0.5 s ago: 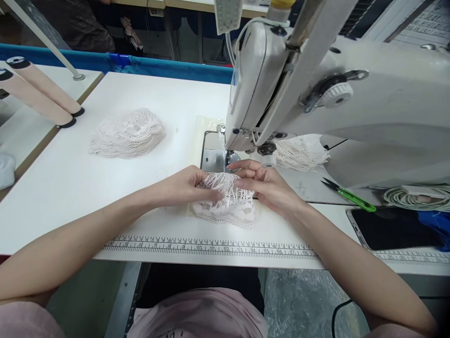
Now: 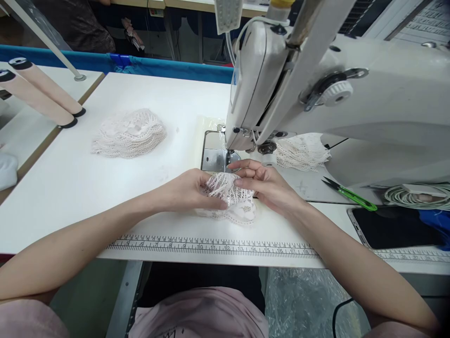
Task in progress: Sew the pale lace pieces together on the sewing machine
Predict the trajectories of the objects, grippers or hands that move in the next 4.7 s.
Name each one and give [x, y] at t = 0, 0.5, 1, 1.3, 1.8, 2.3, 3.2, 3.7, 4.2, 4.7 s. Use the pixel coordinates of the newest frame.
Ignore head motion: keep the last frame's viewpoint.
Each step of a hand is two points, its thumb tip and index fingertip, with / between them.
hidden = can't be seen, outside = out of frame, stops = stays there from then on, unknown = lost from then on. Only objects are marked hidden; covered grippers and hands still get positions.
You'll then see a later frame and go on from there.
pale lace piece: [229, 197] [217, 207] [227, 220] [230, 201] [232, 197] [231, 191] [230, 191] [229, 189] stops
left hand: [228, 209]/[211, 205] [217, 190]/[215, 199] [217, 207]/[217, 217] [216, 197]/[228, 195] [218, 213]/[231, 192] [215, 218]/[232, 189] [217, 218]/[227, 194] [218, 215]/[227, 191] [218, 212]/[229, 186] [220, 209]/[229, 181]
right hand: [235, 182]/[228, 167] [235, 219]/[228, 225] [231, 198]/[223, 196] [245, 180]/[232, 178] [240, 184]/[235, 174] [242, 181]/[237, 169] [241, 184]/[231, 178] [235, 188]/[230, 175] stops

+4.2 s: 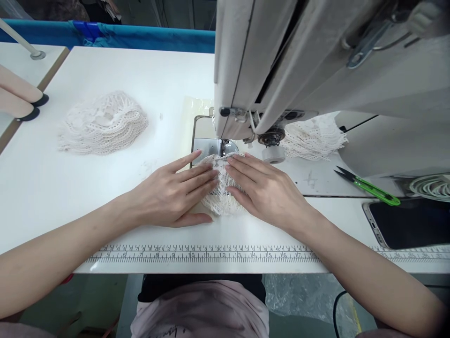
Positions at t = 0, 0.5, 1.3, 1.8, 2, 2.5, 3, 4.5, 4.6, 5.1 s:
pale lace piece: [221, 186] [221, 184] [198, 185] [195, 179] [192, 176] [211, 189] [208, 238] [203, 228] [202, 228] [199, 227]
green thread snips: [368, 186] [368, 186] [368, 186] [368, 186] [368, 186] [368, 186] [368, 186] [350, 185] [355, 183] [252, 213]
left hand: [211, 216]/[223, 185] [213, 211]/[223, 178] [197, 157]/[192, 161] [184, 148]/[187, 154] [181, 147]/[188, 151] [185, 165]/[192, 150] unknown
right hand: [230, 186]/[225, 168] [230, 185]/[225, 167] [227, 186]/[230, 177] [224, 192]/[237, 212] [219, 202]/[219, 207] [231, 210]/[239, 210] [223, 223]/[226, 208] [373, 197]/[353, 178] [374, 193]/[354, 177] [247, 222]/[233, 187]

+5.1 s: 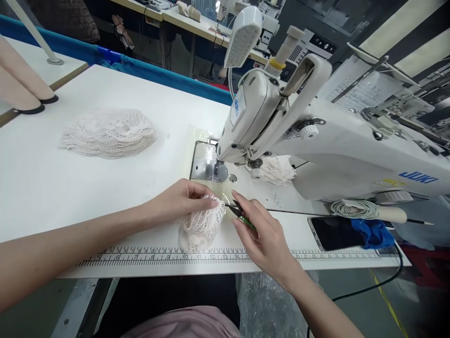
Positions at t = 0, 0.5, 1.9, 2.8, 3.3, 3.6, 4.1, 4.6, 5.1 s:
pale lace piece: [202, 223] [201, 225] [205, 220] [214, 211] [214, 210] [213, 210] [211, 213] [213, 213] [207, 220]
green thread snips: [240, 215] [236, 212] [249, 198] [266, 193] [265, 194] [264, 194] [263, 200] [264, 201] [258, 205]
left hand: [222, 202]/[220, 209] [222, 204]/[220, 210] [222, 213]/[218, 217] [207, 239]/[204, 233] [207, 235]/[205, 224] [203, 237]/[201, 226] [215, 233]/[207, 228] [215, 233]/[206, 228] [216, 228]/[203, 224]
right hand: [237, 221]/[231, 193] [234, 216]/[225, 194] [227, 193]/[228, 198] [249, 184]/[253, 190] [249, 185]/[252, 191] [247, 186]/[249, 191] [244, 191]/[245, 193] [245, 190]/[247, 192] [244, 203]/[245, 185]

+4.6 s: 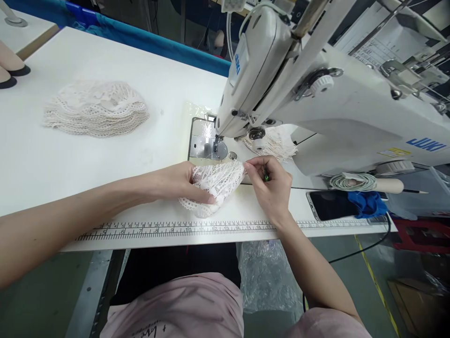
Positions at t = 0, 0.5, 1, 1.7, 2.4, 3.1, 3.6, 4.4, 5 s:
pale lace piece: [214, 187] [209, 194] [207, 191] [207, 190] [205, 189] [203, 188] [204, 189] [211, 196] [201, 208]
green thread snips: [266, 174] [260, 177] [231, 196] [231, 196] [230, 196] [226, 194] [233, 194] [263, 180] [256, 190]
left hand: [217, 205]/[208, 201] [218, 200]/[205, 198] [219, 196]/[197, 191] [220, 196]/[199, 193] [221, 193]/[205, 193] [221, 193]/[207, 193] [220, 193]/[207, 194] [213, 214]/[221, 203] [225, 183]/[226, 190]
right hand: [246, 164]/[248, 166] [245, 176]/[247, 158] [238, 197]/[230, 179] [237, 198]/[229, 179] [236, 198]/[228, 179] [237, 197]/[225, 183] [239, 198]/[230, 179] [238, 190]/[234, 171] [228, 188]/[228, 180]

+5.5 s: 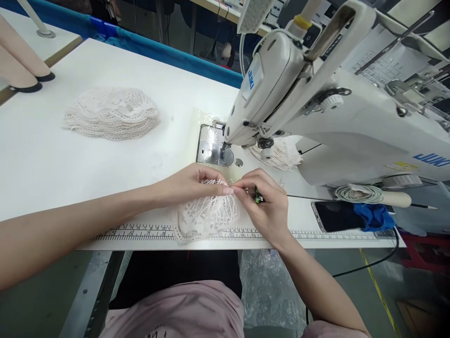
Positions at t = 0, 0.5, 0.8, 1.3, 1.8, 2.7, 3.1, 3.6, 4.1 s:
pale lace piece: [207, 212] [210, 211] [201, 239] [225, 209] [226, 194] [217, 216] [211, 215] [215, 213] [209, 210]
green thread snips: [257, 195] [270, 180] [323, 188] [265, 193] [262, 263] [276, 218] [263, 218] [270, 222] [247, 225]
left hand: [236, 190]/[231, 197] [234, 199]/[225, 206] [229, 220]/[221, 224] [232, 214]/[233, 190] [215, 199]/[217, 203] [224, 201]/[224, 204] [225, 202]/[222, 200] [233, 200]/[223, 193] [240, 202]/[222, 191]
right hand: [235, 188]/[233, 191] [245, 177]/[247, 184] [295, 181]/[296, 183] [234, 196]/[240, 201] [230, 283]/[224, 258] [246, 206]/[247, 205] [233, 209]/[230, 206] [239, 209]/[237, 203] [228, 209]/[220, 211]

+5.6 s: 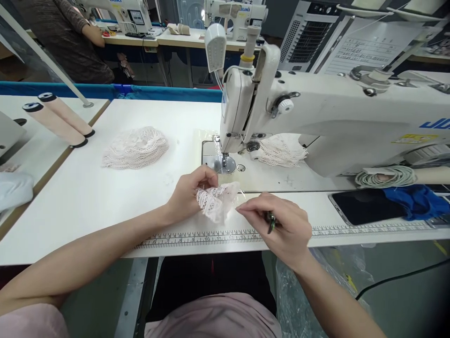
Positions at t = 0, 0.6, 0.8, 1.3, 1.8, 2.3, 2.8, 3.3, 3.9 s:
pale lace piece: [217, 202] [231, 205] [232, 205] [227, 203] [226, 203] [224, 203] [225, 204] [226, 206] [221, 203]
green thread snips: [271, 222] [297, 226] [273, 229] [242, 209] [238, 208] [237, 208] [237, 209] [263, 215] [302, 259]
left hand: [224, 193]/[216, 189] [226, 207]/[223, 213] [225, 207]/[222, 214] [224, 209]/[221, 216] [224, 209]/[222, 216] [225, 210]/[222, 219] [224, 209]/[222, 216] [221, 206]/[221, 214] [219, 194]/[222, 200]
right hand: [243, 209]/[241, 213] [259, 223]/[261, 223] [252, 243]/[246, 220] [243, 217]/[237, 189] [240, 215]/[235, 189] [239, 215]/[232, 190] [240, 215]/[231, 190] [237, 214]/[239, 203] [277, 263]/[286, 273]

